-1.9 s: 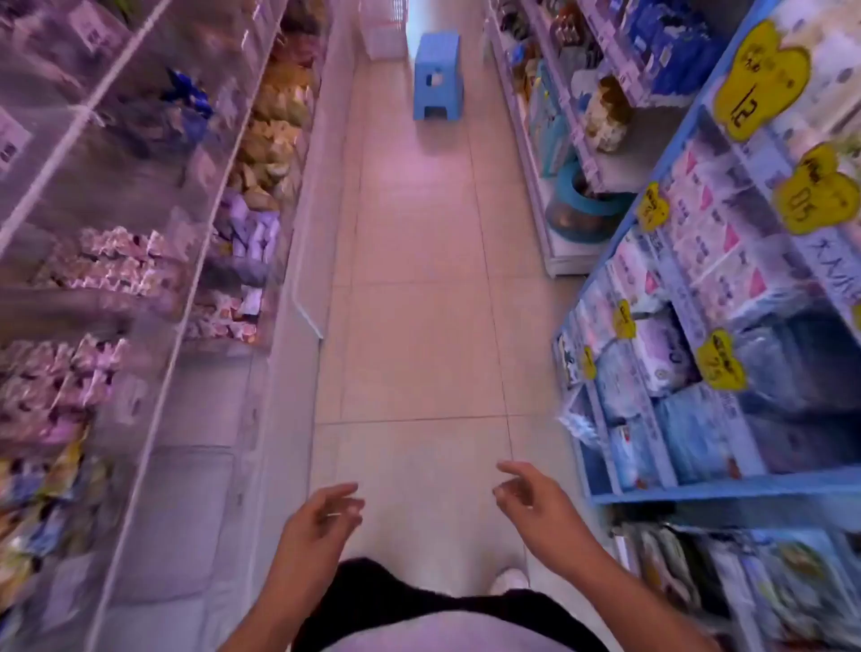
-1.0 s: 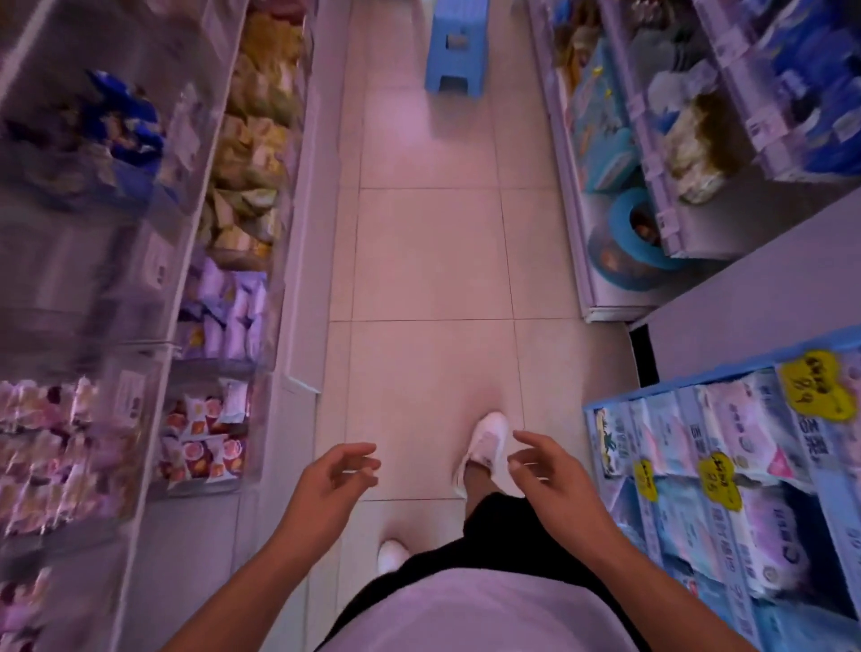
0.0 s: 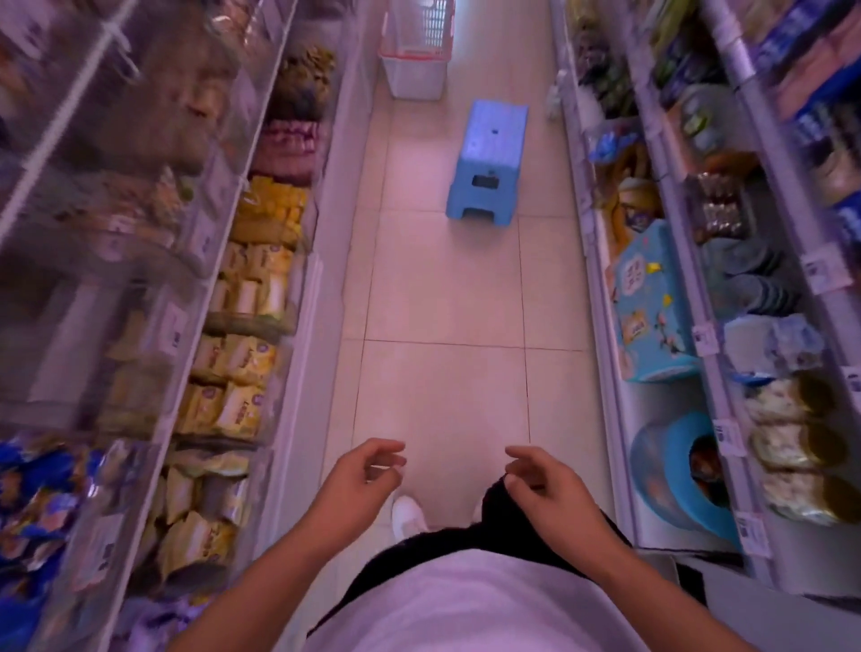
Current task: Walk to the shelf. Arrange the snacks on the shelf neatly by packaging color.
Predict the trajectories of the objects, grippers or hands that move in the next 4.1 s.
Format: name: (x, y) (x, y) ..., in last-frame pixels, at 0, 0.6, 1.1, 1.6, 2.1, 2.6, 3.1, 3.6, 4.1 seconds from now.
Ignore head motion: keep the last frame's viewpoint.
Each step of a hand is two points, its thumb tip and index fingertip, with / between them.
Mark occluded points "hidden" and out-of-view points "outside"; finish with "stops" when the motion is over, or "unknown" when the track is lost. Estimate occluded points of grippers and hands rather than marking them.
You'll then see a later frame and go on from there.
left hand: (397, 472)/(405, 450) (425, 207)/(428, 190) (385, 98)/(390, 86) (391, 10)/(391, 3) outside (329, 10)/(319, 7) (322, 77)/(300, 74) (327, 69)/(312, 78) (308, 70)/(308, 75)
right hand: (510, 480)/(503, 453) (508, 216)/(500, 204) (456, 101)/(451, 94) (449, 28)/(442, 21) outside outside (320, 66)/(306, 65) (318, 60)/(303, 59) (305, 47)/(306, 45)

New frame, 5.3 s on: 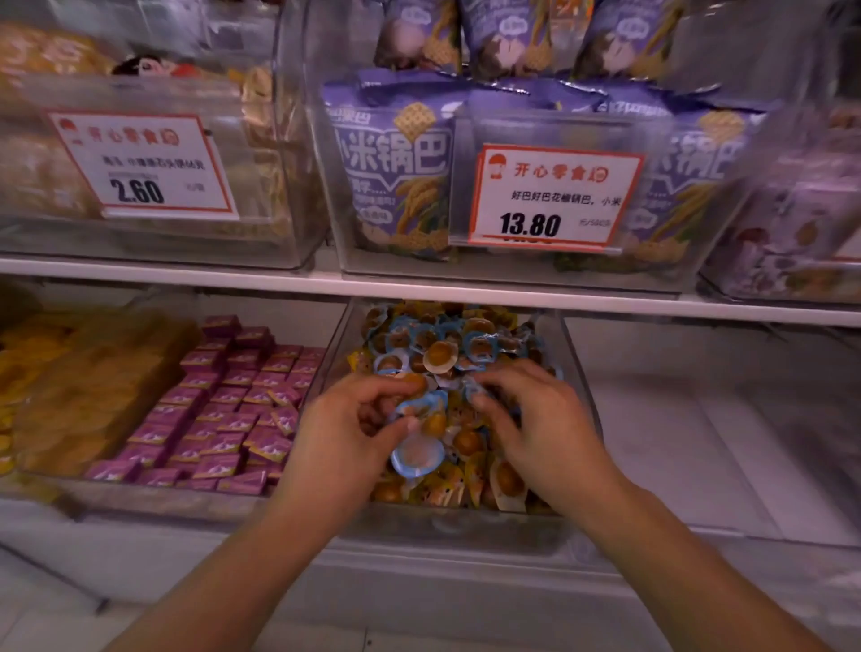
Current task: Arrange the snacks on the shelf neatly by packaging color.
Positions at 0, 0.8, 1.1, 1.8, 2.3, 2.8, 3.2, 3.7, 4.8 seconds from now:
blue-wrapped egg snacks: (471, 391) (665, 390) (618, 426) stops
blue-wrapped egg snack: hidden hidden hidden hidden (501, 376) (489, 406) (496, 417) (500, 391) (603, 409)
left hand: (414, 423)/(419, 391) (449, 405)/(463, 383) (477, 424)/(467, 387) (435, 437)/(429, 388) (419, 409)/(421, 368) (449, 418)/(434, 404) (433, 430)/(423, 406) (407, 371)/(417, 373) (460, 413)/(466, 387)
right hand: (475, 395)/(470, 381) (626, 376)/(625, 357) (624, 378)/(610, 363) (460, 406)/(459, 358) (489, 358)/(481, 361) (450, 410)/(452, 372) (462, 420)/(444, 393) (471, 392)/(467, 390) (603, 404)/(598, 418)

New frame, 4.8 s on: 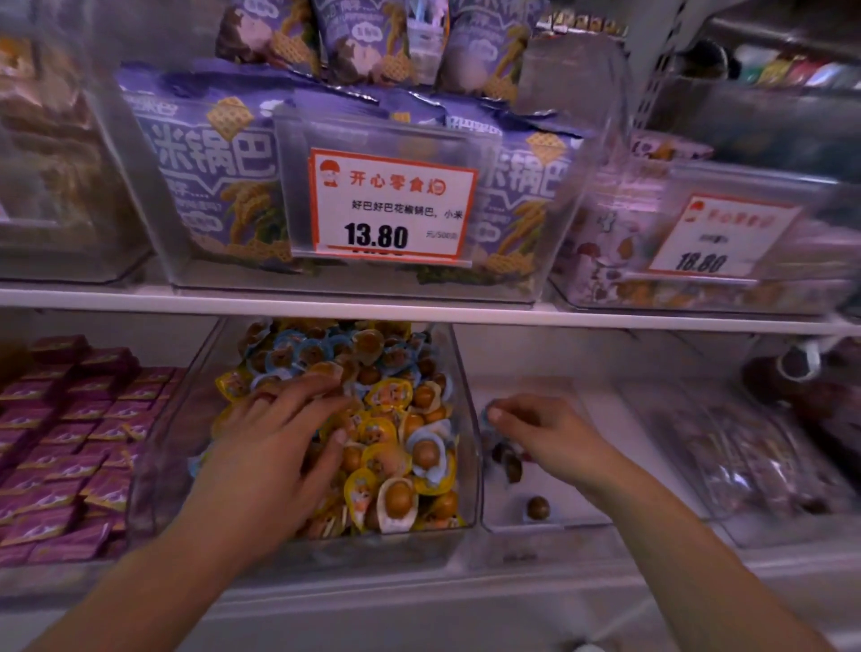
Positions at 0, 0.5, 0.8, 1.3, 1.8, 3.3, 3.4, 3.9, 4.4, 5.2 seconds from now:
blue-wrapped egg snack: (495, 414) (564, 404) stops
handful of blue-wrapped egg snacks: hidden hidden hidden (323, 407) (337, 406) (290, 404) (291, 413) (309, 421) (356, 386) (507, 382)
left hand: (340, 434)/(351, 405) (326, 418)/(315, 365) (306, 433)/(317, 413) (312, 429)/(306, 377) (329, 426)/(335, 384) (321, 418)/(300, 400) (318, 409)/(303, 403) (332, 417)/(317, 401) (331, 366)/(345, 370) (397, 407)/(404, 376)
right hand: (491, 411)/(487, 424) (388, 376)/(375, 343) (342, 384)/(327, 336) (348, 394)/(341, 351) (374, 367)/(369, 346) (354, 378)/(343, 386) (361, 365)/(349, 378) (390, 376)/(373, 374) (367, 376)/(331, 376) (503, 351)/(493, 346)

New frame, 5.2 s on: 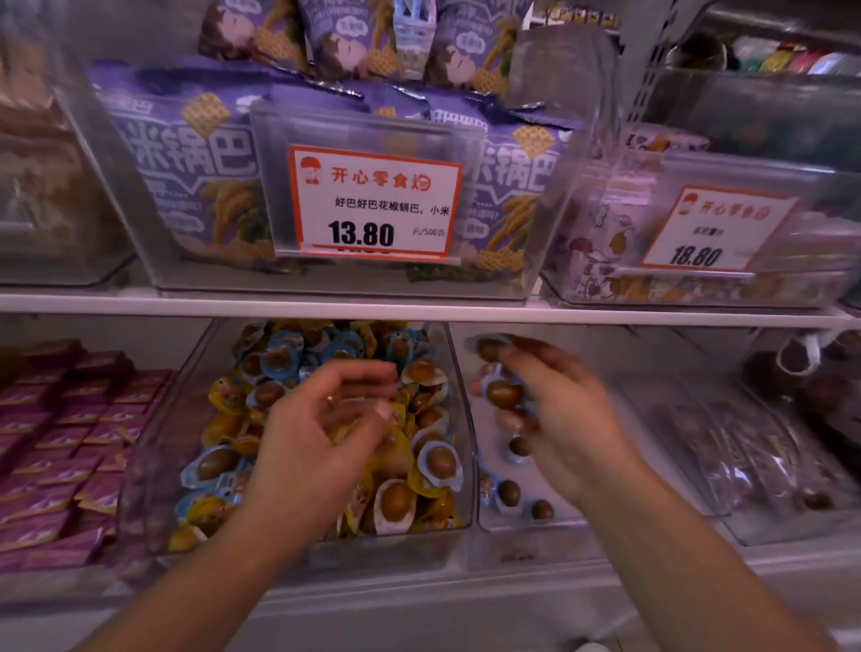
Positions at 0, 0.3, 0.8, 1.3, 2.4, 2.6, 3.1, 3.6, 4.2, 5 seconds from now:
handful of blue-wrapped egg snacks: (502, 380) (514, 436) (514, 436) (514, 436) (514, 436) (514, 436) (514, 436) (514, 436) (514, 436) hidden
handful of blue-wrapped egg snacks: hidden hidden hidden hidden (324, 381) (311, 427) (302, 443) (363, 384) (364, 400) (523, 460)
left hand: (390, 407)/(396, 376) (327, 398)/(348, 384) (234, 483)/(233, 454) (231, 453)/(221, 455) (227, 465)/(215, 459) (233, 511)/(215, 472) (239, 455)/(233, 458) (245, 388)/(243, 401) (369, 404)/(371, 388) (306, 451)/(325, 419)
right hand: (497, 349)/(487, 344) (516, 393)/(498, 391) (333, 440)/(312, 415) (266, 487)/(273, 429) (322, 390)/(318, 366) (311, 438)/(302, 407) (300, 459)/(285, 438) (337, 376)/(332, 355) (359, 354)/(314, 375) (517, 353)/(503, 350)

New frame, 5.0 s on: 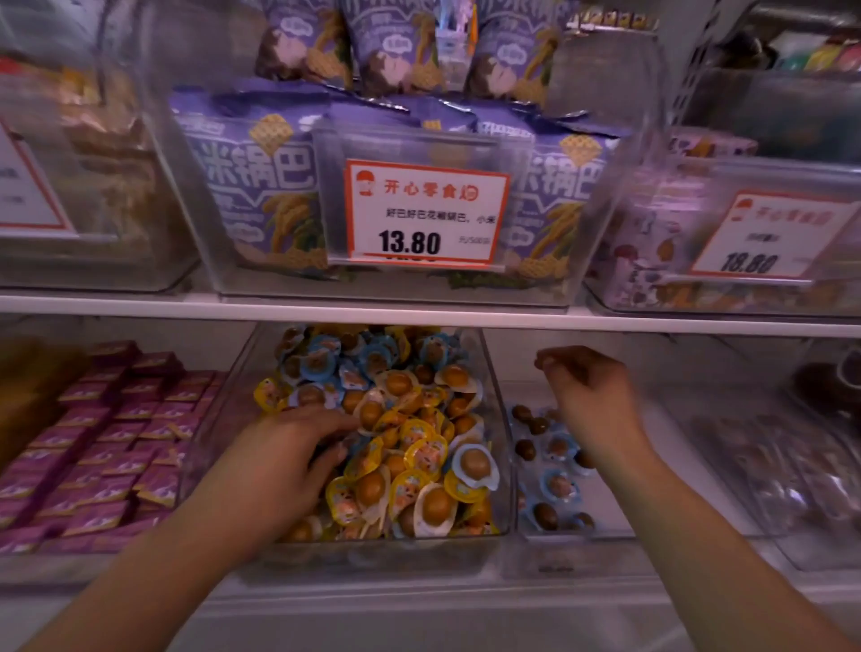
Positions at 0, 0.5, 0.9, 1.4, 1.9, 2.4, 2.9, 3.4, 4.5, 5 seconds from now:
blue-wrapped egg snack: hidden (301, 416) (295, 406) (411, 401) (567, 455) hidden hidden hidden hidden hidden
blue-wrapped egg snack: (475, 467) (475, 467) (475, 467) (475, 467) (475, 467) (475, 467) (475, 467) (446, 485) (619, 525) (619, 525)
handful of blue-wrapped egg snacks: hidden hidden hidden hidden hidden hidden hidden (392, 439) (354, 468) (374, 487)
left hand: (344, 451)/(362, 421) (279, 388)/(301, 380) (299, 401)/(301, 369) (416, 412)/(412, 357) (440, 471)/(445, 432) (367, 458)/(368, 437) (392, 459)/(393, 447) (401, 444)/(393, 424) (382, 478)/(374, 467) (416, 526)/(387, 482)
right hand: (552, 360)/(538, 356) (335, 400)/(348, 347) (333, 392)/(335, 368) (412, 370)/(385, 372) (562, 415)/(552, 425) (421, 435)/(408, 399) (457, 489)/(459, 447) (438, 514)/(432, 478) (416, 457)/(394, 435) (398, 432)/(414, 424)

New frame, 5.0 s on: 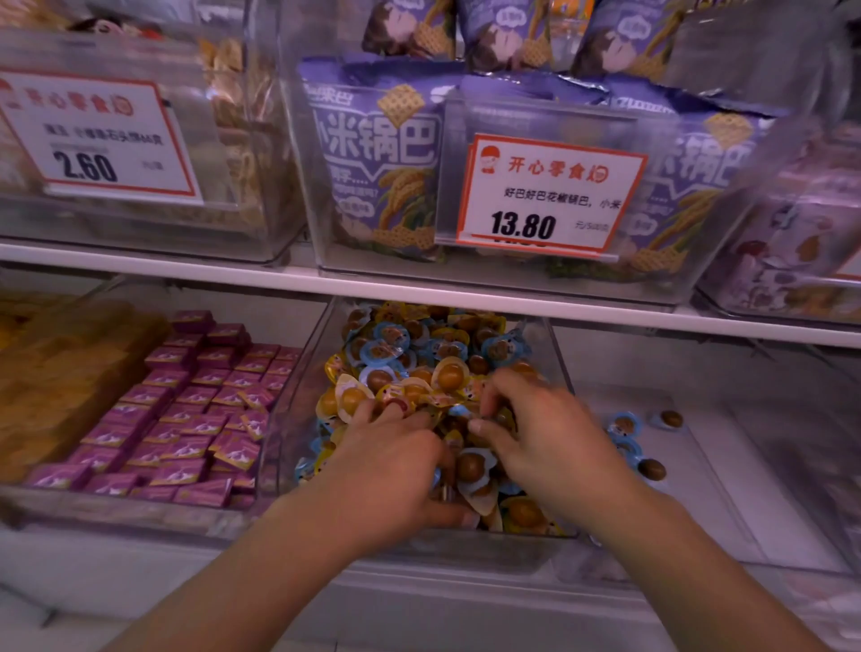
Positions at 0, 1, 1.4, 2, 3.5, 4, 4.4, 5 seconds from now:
handful of blue-wrapped egg snacks: (439, 473) (386, 379) (498, 395) (548, 366) hidden hidden hidden hidden
handful of blue-wrapped egg snacks: hidden hidden hidden hidden (438, 370) (465, 334) (483, 392) (650, 401)
left hand: (483, 517)/(448, 469) (409, 366)/(399, 365) (483, 410)/(500, 374) (545, 469)/(513, 335) (423, 396)/(420, 364) (391, 331)/(391, 330) (485, 401)/(497, 336) (490, 421)/(501, 403)
right hand: (467, 420)/(486, 415) (446, 416)/(436, 406) (508, 354)/(454, 371) (513, 369)/(507, 367) (452, 391)/(445, 350) (461, 339)/(456, 343) (494, 344)/(438, 355) (642, 387)/(632, 379)

